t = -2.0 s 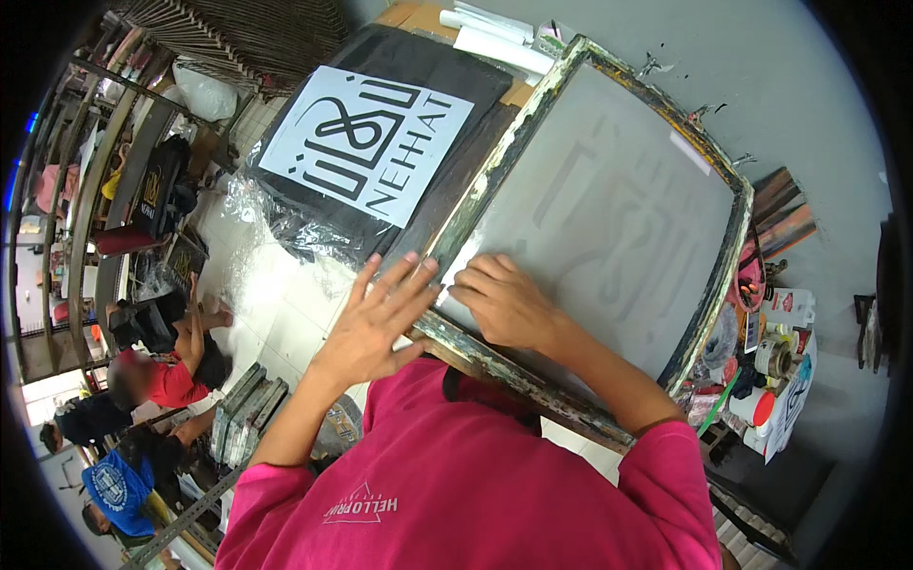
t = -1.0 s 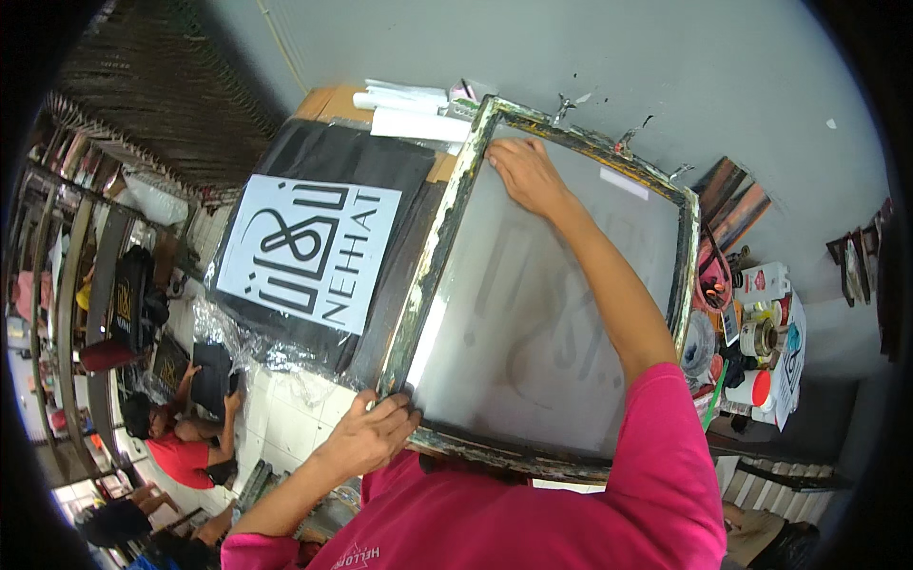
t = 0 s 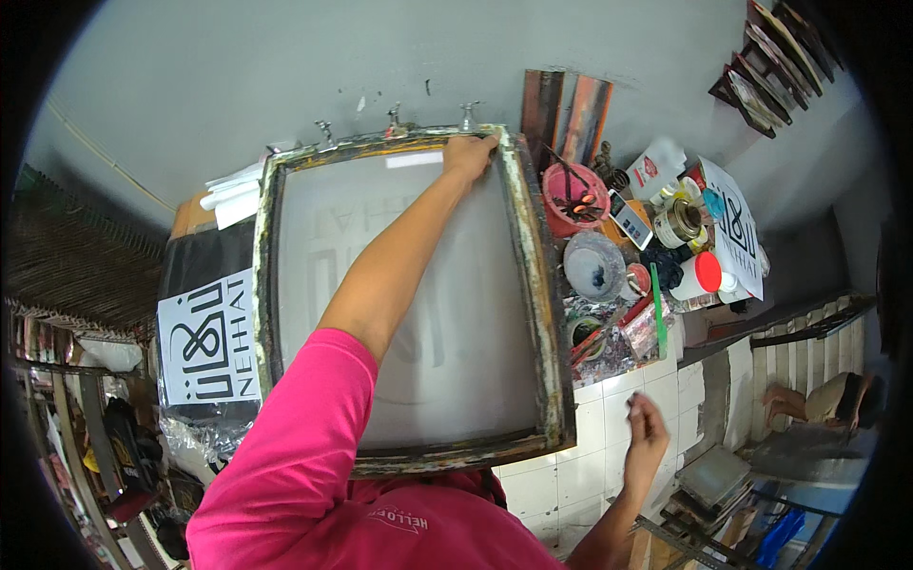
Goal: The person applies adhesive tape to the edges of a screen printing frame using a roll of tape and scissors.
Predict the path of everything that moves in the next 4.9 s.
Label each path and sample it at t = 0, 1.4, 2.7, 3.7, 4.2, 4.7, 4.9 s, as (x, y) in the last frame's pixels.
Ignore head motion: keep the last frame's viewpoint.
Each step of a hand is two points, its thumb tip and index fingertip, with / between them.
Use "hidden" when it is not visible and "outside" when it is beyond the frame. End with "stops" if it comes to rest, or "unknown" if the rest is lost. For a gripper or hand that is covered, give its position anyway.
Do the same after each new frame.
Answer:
strip of clear tape: hidden (501, 178) (538, 273) (530, 282) (524, 280) stops
left hand: (499, 137)/(494, 154) (484, 200)/(494, 180) (484, 107)/(497, 97) (484, 140)/(483, 136) stops
right hand: (637, 408)/(637, 398) (511, 214)/(520, 177) (549, 450)/(553, 439) (549, 435)/(547, 438) (540, 427)/(543, 433) stops

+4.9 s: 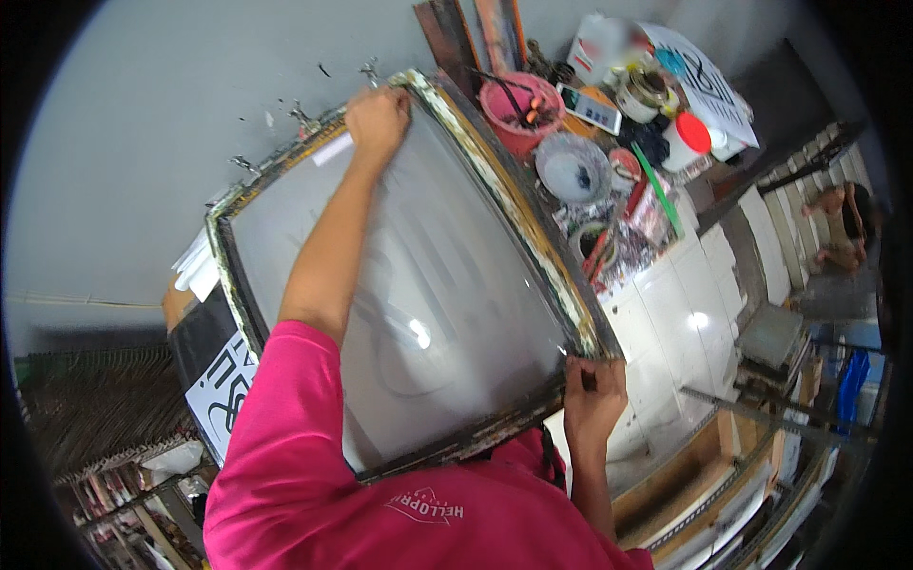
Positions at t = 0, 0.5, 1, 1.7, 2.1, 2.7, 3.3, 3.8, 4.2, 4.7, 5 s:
left hand: (402, 96)/(401, 95) (402, 96)/(399, 92) (398, 97)/(398, 92) (397, 108)/(395, 104) (405, 137)/(421, 116) (441, 189)/(450, 158) (528, 361)/(548, 337) (535, 363)/(553, 339) (535, 370)/(550, 357) (545, 330)/(528, 307) (588, 354)/(540, 321)
right hand: (574, 359)/(579, 363) (572, 358)/(576, 358) (566, 357)/(570, 360) (569, 354)/(570, 362) (568, 354)/(570, 362) (567, 351)/(567, 352) (565, 353)/(568, 349) (589, 384)/(595, 357) (610, 388)/(609, 367) (627, 334)/(619, 316) (620, 332)/(609, 319)

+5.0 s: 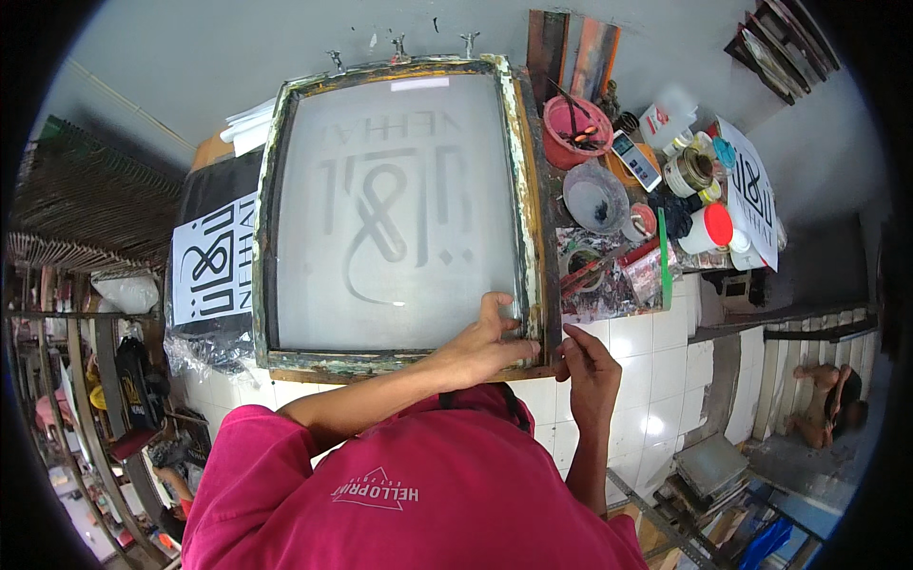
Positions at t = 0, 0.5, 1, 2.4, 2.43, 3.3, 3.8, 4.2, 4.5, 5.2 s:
roll of clear tape: (582, 266) (582, 266) (582, 266) (582, 266) (582, 266) (579, 269) (610, 280) (596, 336) (597, 348) (639, 322)
red-handled scissors: (606, 264) (606, 264) (606, 264) (606, 264) (608, 267) (588, 317) (632, 327) (666, 332) (666, 337) (689, 337)
left hand: (530, 343)/(504, 301) (553, 237)/(487, 192) (539, 127)/(473, 87) (512, 320)/(493, 264) (512, 316)/(498, 262) (535, 302)/(539, 287) (576, 330)/(596, 312) (546, 355)/(562, 351) (551, 378)/(557, 370) (621, 316)/(621, 286)
right hand: (569, 343)/(565, 329) (539, 315)/(555, 287) (512, 320)/(546, 285) (605, 271)/(613, 276) (600, 265)/(614, 274) (583, 283)/(592, 289) (615, 304)/(622, 311) (637, 338)/(637, 303) (628, 351)/(632, 332) (672, 318)/(670, 319)

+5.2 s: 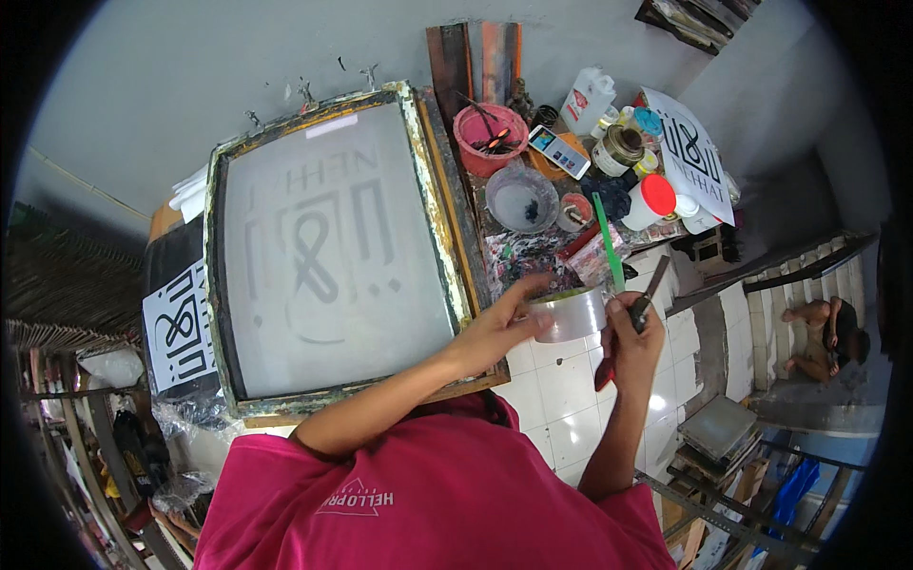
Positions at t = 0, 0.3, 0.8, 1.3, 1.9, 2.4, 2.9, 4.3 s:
roll of clear tape: (568, 315) (540, 353) (279, 418) (288, 410) (218, 411) (224, 409) (237, 407) (225, 403)
red-handled scissors: (635, 316) (617, 335) (512, 364) (510, 359) (520, 361) (495, 398) (278, 430) (320, 363)
strip of clear tape: hidden hidden (400, 394) (407, 381) (369, 384) (352, 390) (360, 389) (364, 383)
left hand: (549, 313)/(550, 282) (535, 387)/(526, 359) (273, 421)/(269, 420) (283, 413)/(280, 410) (215, 412)/(216, 404) (227, 421)/(222, 381) (233, 427)/(230, 398) (226, 423)/(221, 389)
right hand: (613, 301)/(612, 302) (582, 330)/(586, 331) (480, 362)/(491, 364) (480, 353)/(498, 355) (498, 340)/(513, 353) (493, 385)/(499, 377) (278, 450)/(287, 427) (311, 383)/(331, 365)

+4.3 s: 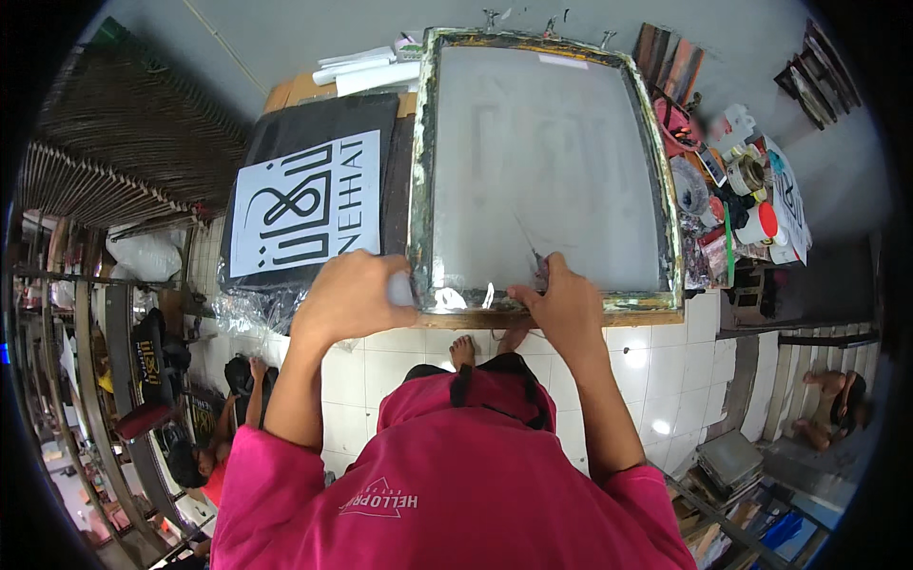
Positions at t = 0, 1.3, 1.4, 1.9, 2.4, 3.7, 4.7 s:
roll of clear tape: (398, 289) (566, 199) (566, 199) (396, 201) (408, 215) (411, 217) (397, 216)
red-handled scissors: (539, 265) (675, 233) (680, 233) (692, 237) (485, 266) (706, 289) hidden
strip of clear tape: hidden (603, 227) (604, 228) (540, 231) (547, 220) (560, 224) (547, 224)
left hand: (404, 313)/(402, 270) (557, 203)/(565, 185) (557, 205)/(567, 185) (397, 211)/(410, 194) (409, 235)/(411, 199) (411, 237)/(415, 194) (400, 244)/(412, 205)
right hand: (522, 284)/(549, 269) (658, 225)/(668, 236) (661, 223)/(674, 233) (667, 230)/(675, 233) (474, 277)/(491, 271) (695, 277)/(703, 272) (468, 233)/(470, 225)

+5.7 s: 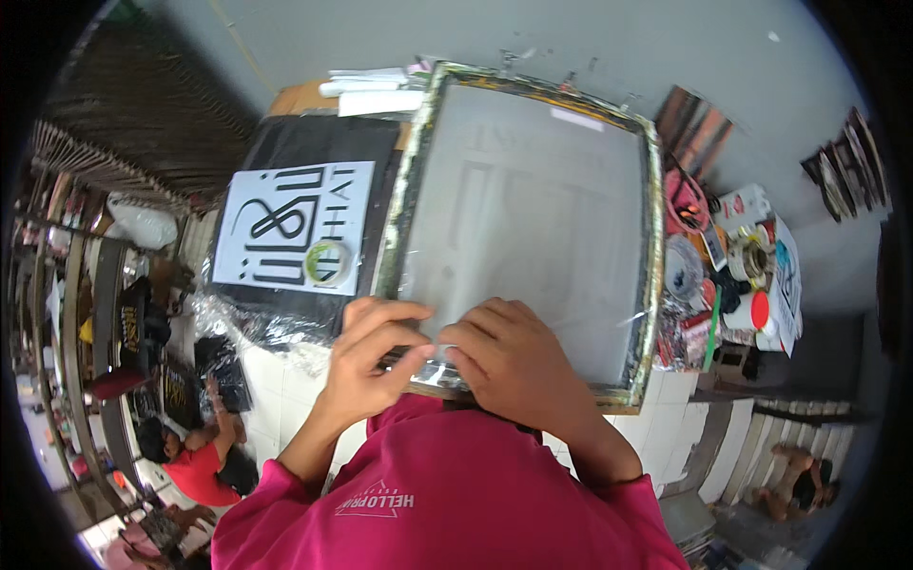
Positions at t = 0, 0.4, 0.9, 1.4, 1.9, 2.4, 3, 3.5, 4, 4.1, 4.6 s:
strip of clear tape: (545, 328) (557, 350) (571, 226) (554, 94) (552, 95) (555, 104) stops
left hand: (432, 356)/(427, 338) (413, 376)/(422, 362) (417, 208)/(420, 193) (446, 81)/(444, 78) (449, 77)/(442, 78) (452, 89)/(449, 84) (450, 91)/(446, 87) (448, 91)/(445, 84) (522, 110)/(521, 108) (514, 104)/(512, 104) (470, 102)/(460, 89)
right hand: (462, 356)/(450, 338) (665, 325)/(654, 306) (684, 265)/(685, 260) (650, 134)/(650, 133) (646, 133)/(647, 135) (640, 138)/(644, 138) (636, 141)/(640, 141) (644, 139)/(656, 133) (538, 125)/(538, 117) (554, 128)/(555, 120) (630, 150)/(638, 148)

